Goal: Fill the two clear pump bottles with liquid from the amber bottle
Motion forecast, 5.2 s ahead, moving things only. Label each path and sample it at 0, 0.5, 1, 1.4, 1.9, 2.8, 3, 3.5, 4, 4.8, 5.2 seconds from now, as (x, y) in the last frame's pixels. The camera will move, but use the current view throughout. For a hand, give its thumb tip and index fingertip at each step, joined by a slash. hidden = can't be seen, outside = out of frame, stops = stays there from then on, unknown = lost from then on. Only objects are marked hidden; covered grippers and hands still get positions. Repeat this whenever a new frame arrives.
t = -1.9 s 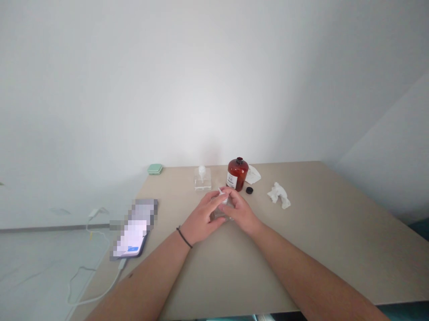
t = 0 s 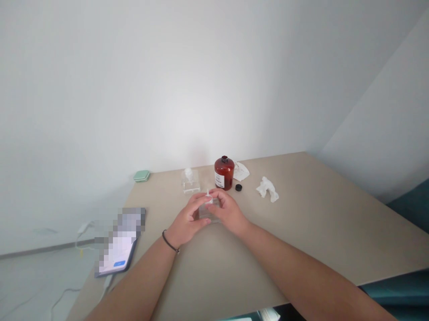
left hand: (210, 220)/(211, 199) (210, 220)/(211, 199) (210, 220)/(211, 199) (210, 219)/(211, 199) (210, 220)/(211, 200) (211, 220)/(211, 200) (210, 220)/(211, 199) (210, 220)/(210, 200) (211, 220)/(198, 186) (214, 214)/(197, 191) (215, 215)/(197, 193)

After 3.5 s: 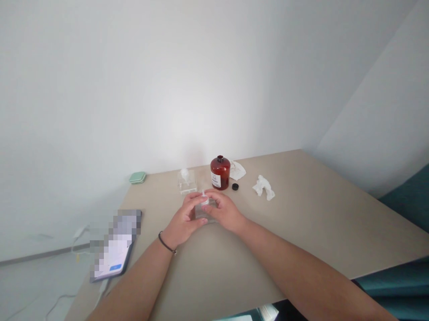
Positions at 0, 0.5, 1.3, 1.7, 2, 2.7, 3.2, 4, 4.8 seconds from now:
clear square pump bottle: (205, 210) (205, 208) (203, 204) (203, 204) (200, 207) (201, 207) (197, 206) (202, 207) (202, 203)
crumpled white tissue: (263, 185) (263, 185) (263, 185) (263, 185) (263, 185) (258, 182) (201, 193) (205, 191) (208, 186)
left hand: (206, 219)/(206, 199) (208, 220)/(194, 186) (210, 214)/(193, 191) (211, 214)/(194, 193) (208, 216)/(189, 191) (205, 214)/(186, 190) (200, 211)/(184, 191) (193, 205)/(193, 188) (197, 205)/(191, 187)
right hand: (201, 205)/(200, 200) (200, 206)/(200, 200) (202, 199)/(198, 197) (202, 199)/(199, 197) (205, 205)/(201, 193) (264, 181)/(259, 180) (210, 202)/(204, 198) (210, 194)/(207, 195) (211, 192)/(208, 191)

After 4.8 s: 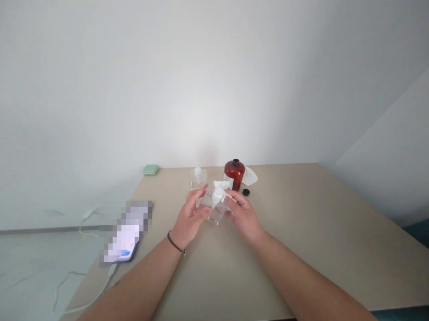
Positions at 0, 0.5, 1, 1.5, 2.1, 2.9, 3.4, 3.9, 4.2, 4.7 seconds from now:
clear square pump bottle: (214, 205) (212, 207) (215, 205) (216, 210) (215, 209) (205, 204) (200, 202) (199, 194) (198, 195) (205, 201)
crumpled white tissue: (223, 189) (217, 192) (222, 190) (218, 192) (222, 199) (217, 214) (216, 210) (216, 206) (215, 207) (219, 210)
left hand: (210, 207)/(205, 187) (218, 220)/(202, 194) (221, 215)/(208, 188) (220, 226)/(212, 200) (218, 221)/(208, 198) (215, 213)/(198, 194) (207, 208)/(193, 191) (195, 203)/(190, 184) (196, 200)/(195, 190) (203, 207)/(206, 193)
right hand: (225, 196)/(221, 193) (219, 199)/(214, 198) (224, 196)/(219, 194) (221, 197)/(216, 195) (225, 196)/(218, 192) (222, 199)/(208, 190) unknown

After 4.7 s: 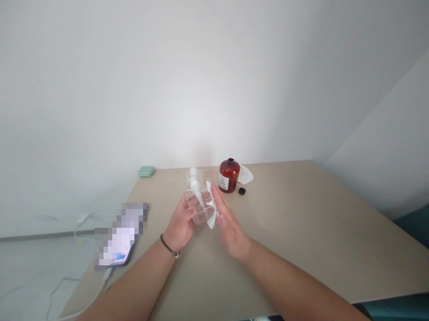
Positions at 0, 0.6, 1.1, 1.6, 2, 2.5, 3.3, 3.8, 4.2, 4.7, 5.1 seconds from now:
clear square pump bottle: (200, 201) (201, 202) (202, 205) (199, 202) (195, 194) (195, 187) (195, 191) (208, 201) (206, 204) (197, 190) (195, 192)
crumpled white tissue: (212, 210) (216, 213) (217, 219) (216, 218) (212, 216) (211, 214) (210, 210) (220, 212) (216, 220) (211, 215) (204, 211)
left hand: (197, 207)/(201, 193) (200, 215)/(200, 196) (208, 223)/(196, 193) (208, 217)/(192, 193) (196, 203)/(188, 187) (182, 189)/(194, 181) (196, 202)/(194, 187) (207, 218)/(205, 191) (209, 225)/(200, 189) (199, 206)/(188, 186) unknown
right hand: (217, 217)/(214, 189) (224, 198)/(207, 185) (222, 192)/(197, 201) (223, 189)/(200, 197) (223, 192)/(199, 195) unknown

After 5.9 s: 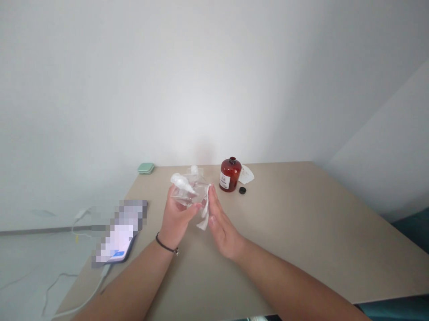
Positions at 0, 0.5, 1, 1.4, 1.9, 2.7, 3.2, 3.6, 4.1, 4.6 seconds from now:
clear square pump bottle: (190, 192) (199, 198) (212, 213) (212, 219) (212, 213) (212, 204) (193, 192) (185, 189) (203, 210) (204, 215)
crumpled white tissue: (204, 212) (216, 215) (227, 219) (229, 220) (228, 215) (222, 224) (217, 223) (281, 185) (283, 183) (276, 184)
left hand: (202, 202)/(189, 184) (202, 213)/(203, 190) (212, 240)/(215, 202) (211, 241)/(210, 200) unknown
right hand: (209, 219)/(212, 189) (226, 209)/(215, 185) (234, 197)/(209, 186) (229, 190)/(203, 194) (227, 188)/(208, 193) (219, 194)/(200, 201) (211, 201)/(202, 215) (284, 169)/(279, 180) (291, 172)/(286, 180) (290, 172)/(278, 177)

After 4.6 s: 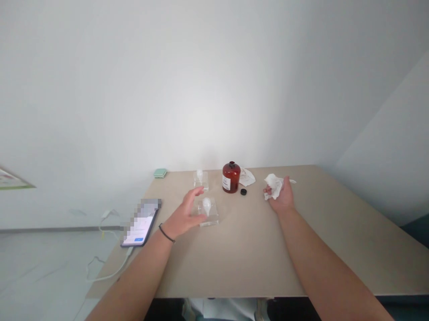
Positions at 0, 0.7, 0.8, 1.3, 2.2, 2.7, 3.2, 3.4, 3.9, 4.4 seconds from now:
clear square pump bottle: (206, 210) (198, 203) (189, 193) (183, 179) (184, 183) stops
crumpled white tissue: (274, 185) (272, 186) (272, 185) (272, 185) (270, 185) (270, 185) (265, 183) (264, 182) (265, 182) (260, 190)
amber bottle with white label: (231, 177) (231, 177) (231, 177) (231, 177) (231, 177) (231, 177) (231, 177) (231, 177) (230, 178) (226, 200)
left hand: (206, 215)/(204, 189) (195, 189)/(195, 190) (187, 181)/(187, 183) (181, 169)/(181, 169) (186, 172)/(184, 174) (185, 173)/(185, 174) (187, 169)/(182, 165) (201, 177)/(199, 168) (240, 184)/(223, 170) (230, 198)/(227, 191)
right hand: (286, 174)/(275, 179) (284, 173)/(274, 179) (284, 173)/(274, 178) (284, 173)/(273, 178) (280, 172)/(271, 179) (280, 172)/(271, 179) (273, 172)/(268, 177) (271, 172)/(267, 175) (278, 172)/(266, 170) (263, 175)/(263, 173)

